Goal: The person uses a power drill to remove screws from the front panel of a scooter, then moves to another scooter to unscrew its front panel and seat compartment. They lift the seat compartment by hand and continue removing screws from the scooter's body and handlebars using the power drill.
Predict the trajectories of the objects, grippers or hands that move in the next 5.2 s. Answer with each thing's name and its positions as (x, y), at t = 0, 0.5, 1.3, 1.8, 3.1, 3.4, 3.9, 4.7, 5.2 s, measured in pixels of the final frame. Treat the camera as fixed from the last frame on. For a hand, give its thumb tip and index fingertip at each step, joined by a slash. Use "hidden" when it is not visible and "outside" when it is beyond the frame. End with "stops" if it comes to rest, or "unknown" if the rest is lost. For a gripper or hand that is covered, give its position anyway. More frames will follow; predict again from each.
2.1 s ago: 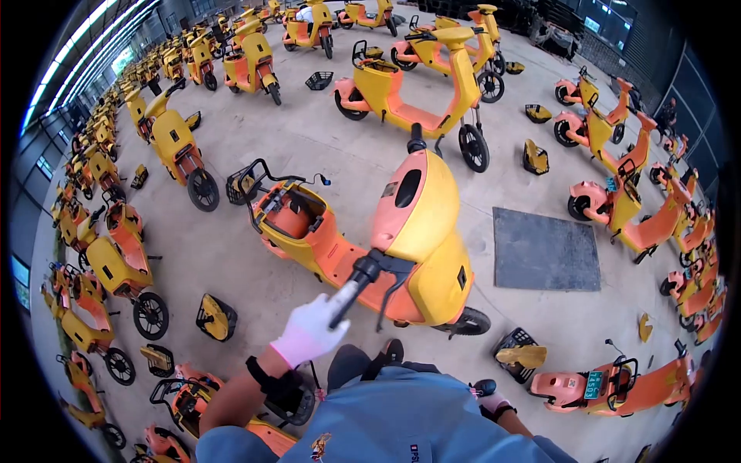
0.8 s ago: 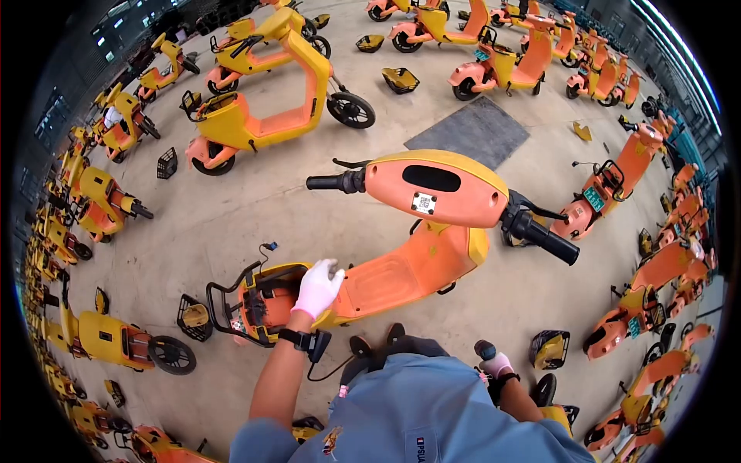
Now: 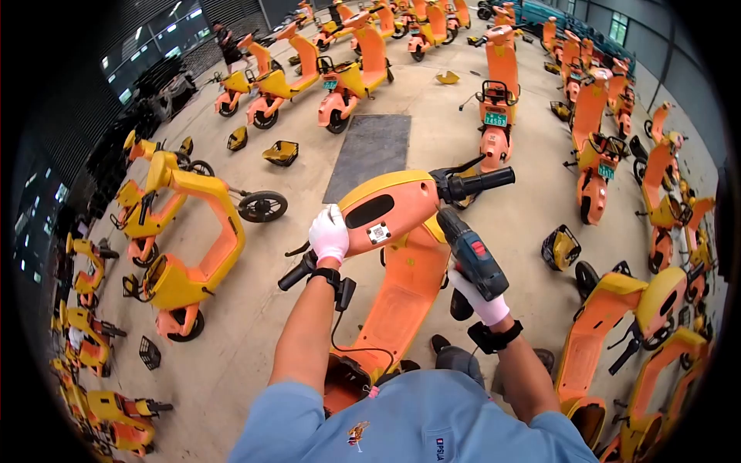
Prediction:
blue cordless power drill: (475, 256) (453, 237) (455, 231) (443, 236) (444, 241) (446, 242) (449, 250) (479, 345) (550, 414)
left hand: (335, 204)/(333, 207) (332, 207)/(333, 209) (331, 209)/(329, 209) (331, 211)/(329, 210) (379, 188)/(374, 177) (379, 186)/(373, 176) (374, 185)/(365, 175) (437, 284)/(441, 295) (536, 360)/(532, 368)
right hand: (453, 273)/(456, 266) (433, 249)/(435, 244) (429, 244)/(433, 239) (416, 248)/(421, 240) (427, 251)/(434, 242) (429, 254)/(434, 244) (434, 262)/(439, 253) (465, 360)/(468, 346) (532, 425)/(538, 415)

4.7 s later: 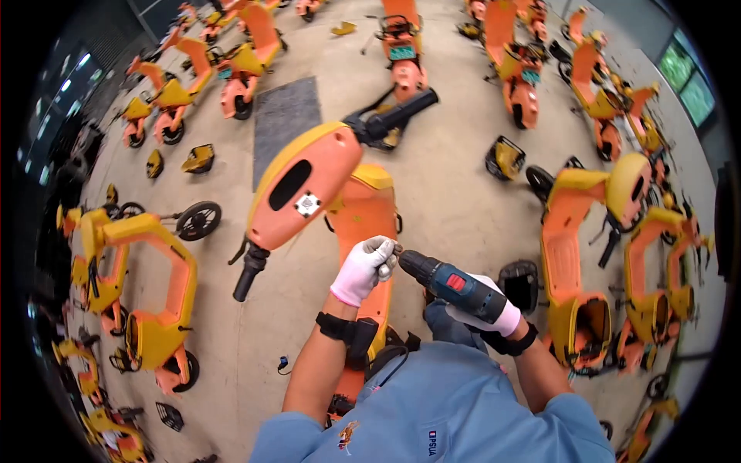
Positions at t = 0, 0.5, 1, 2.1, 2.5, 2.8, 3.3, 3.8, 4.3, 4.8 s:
blue cordless power drill: (459, 287) (559, 328) (592, 367) (583, 386) (570, 304) (481, 287) (301, 280) (296, 268) stops
left hand: (389, 237)/(398, 246) (523, 279)/(522, 288) (574, 332)/(563, 333) (524, 280)/(516, 272) (374, 309)/(369, 310) (290, 303)/(285, 298) (239, 245)/(240, 242) (241, 247)/(244, 245) stops
right hand: (450, 307)/(447, 292) (544, 345)/(546, 333) (581, 377)/(581, 365) (573, 390)/(574, 383) (560, 320)/(556, 313) (472, 310)/(471, 303) (301, 281)/(301, 288) (292, 288)/(292, 277) (284, 285)/(285, 280) (276, 287)/(278, 281)

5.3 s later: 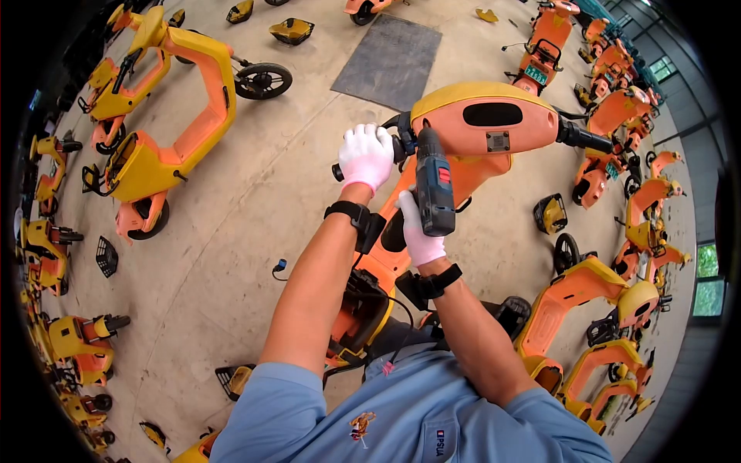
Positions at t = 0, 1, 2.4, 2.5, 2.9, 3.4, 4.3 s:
blue cordless power drill: (434, 188) (453, 221) (563, 386) (562, 392) (563, 409) (530, 423) (554, 270)
orange and yellow scooter handlebar: (486, 119) (489, 120) (531, 152) (531, 152) (531, 152) (531, 152) (493, 116)
left hand: (379, 126)/(375, 130) (392, 121)/(397, 125) (565, 355)/(560, 349) (563, 363)/(560, 358) (562, 353)/(560, 349) (539, 336)/(540, 318) (529, 89)/(510, 72)
right hand: (402, 193)/(407, 190) (429, 231)/(434, 223) (555, 396)/(553, 384) (555, 402)/(552, 390) (555, 414)/(554, 405) (523, 422)/(524, 416) (548, 281)/(543, 270)

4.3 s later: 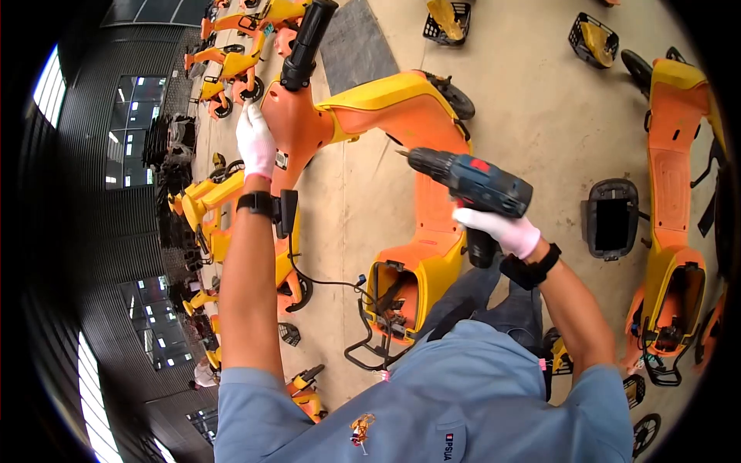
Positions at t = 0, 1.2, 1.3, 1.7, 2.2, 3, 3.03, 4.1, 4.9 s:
blue cordless power drill: (479, 183) (382, 103) (381, 103) (383, 101) (383, 100) (385, 95) (386, 95) (450, 109) (405, 86)
orange and yellow scooter handlebar: (284, 130) (289, 114) (289, 113) (288, 113) (287, 110) (285, 110) (284, 111) (292, 101) (288, 119)
left hand: (252, 103)/(251, 99) (260, 94)/(268, 89) (260, 93)/(267, 89) (258, 93)/(266, 88) (267, 96)/(264, 89) (271, 98)/(266, 89) (269, 98)/(265, 91) (362, 131)/(365, 139) (254, 89)/(253, 88)
right hand: (461, 214)/(457, 197) (377, 121)/(369, 121) (377, 121)/(369, 120) (377, 119)/(370, 119) (378, 117)/(370, 120) (382, 112)/(374, 115) (383, 111)/(375, 114) (457, 130)/(441, 133) (400, 102)/(389, 105)

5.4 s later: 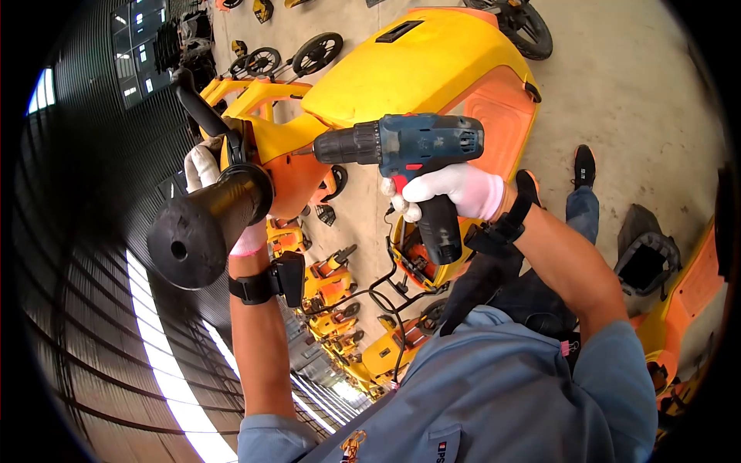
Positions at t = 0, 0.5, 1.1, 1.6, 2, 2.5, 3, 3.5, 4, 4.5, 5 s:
blue cordless power drill: (417, 142) (417, 143) (411, 134) (419, 131) (475, 148) (549, 304) (503, 403) (533, 436) (556, 440) (583, 383) (618, 326)
small metal screw: hidden (291, 159) (291, 160) (294, 158) (337, 158) (400, 294) (420, 383) hidden hidden hidden hidden
left hand: (199, 152)/(217, 140) (197, 149)/(216, 141) (195, 153)/(212, 143) (195, 152)/(209, 144) (198, 151)/(217, 138) (321, 272)/(335, 259) (446, 342)/(468, 334) (511, 386)/(512, 378) (618, 356)/(620, 328) (495, 246)/(495, 248) (301, 265)/(304, 248)
right hand: (409, 191)/(385, 171) (410, 191)/(385, 174) (408, 180)/(398, 176) (417, 181)/(404, 174) (468, 199)/(447, 184) (517, 335)/(511, 299) (481, 407)/(488, 386) (514, 436)/(522, 426) (547, 434)/(553, 429) (571, 382)/(571, 382) (607, 333)/(611, 330)

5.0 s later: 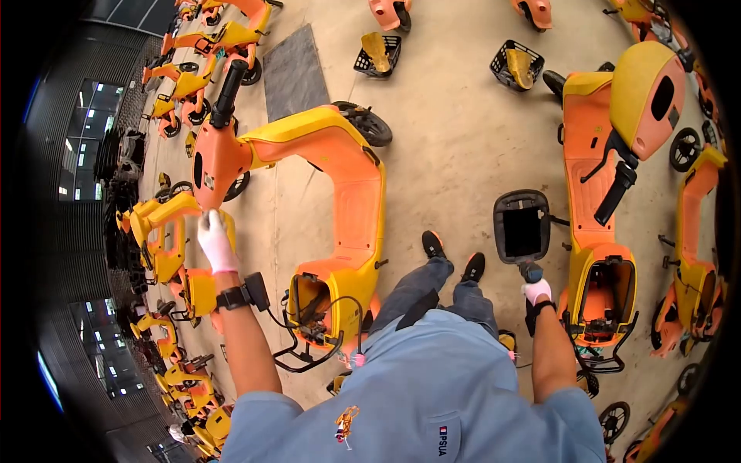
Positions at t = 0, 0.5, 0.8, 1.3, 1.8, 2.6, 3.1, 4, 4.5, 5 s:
blue cordless power drill: (530, 273) (482, 178) (448, 173) (445, 188) (449, 185) (421, 226) (395, 293) (375, 317) stops
left hand: (215, 209)/(218, 206) (339, 164)/(337, 174) (359, 144)/(357, 159) (364, 147)/(367, 156) (365, 147)/(366, 155) (327, 267)/(317, 268) (327, 276)/(325, 275) stops
right hand: (524, 286)/(528, 284) (469, 187)/(469, 187) (435, 178)/(436, 176) (433, 192)/(432, 192) (437, 190)/(436, 190) (410, 236)/(409, 234) (385, 303)/(384, 300) (365, 323)/(363, 320) stops

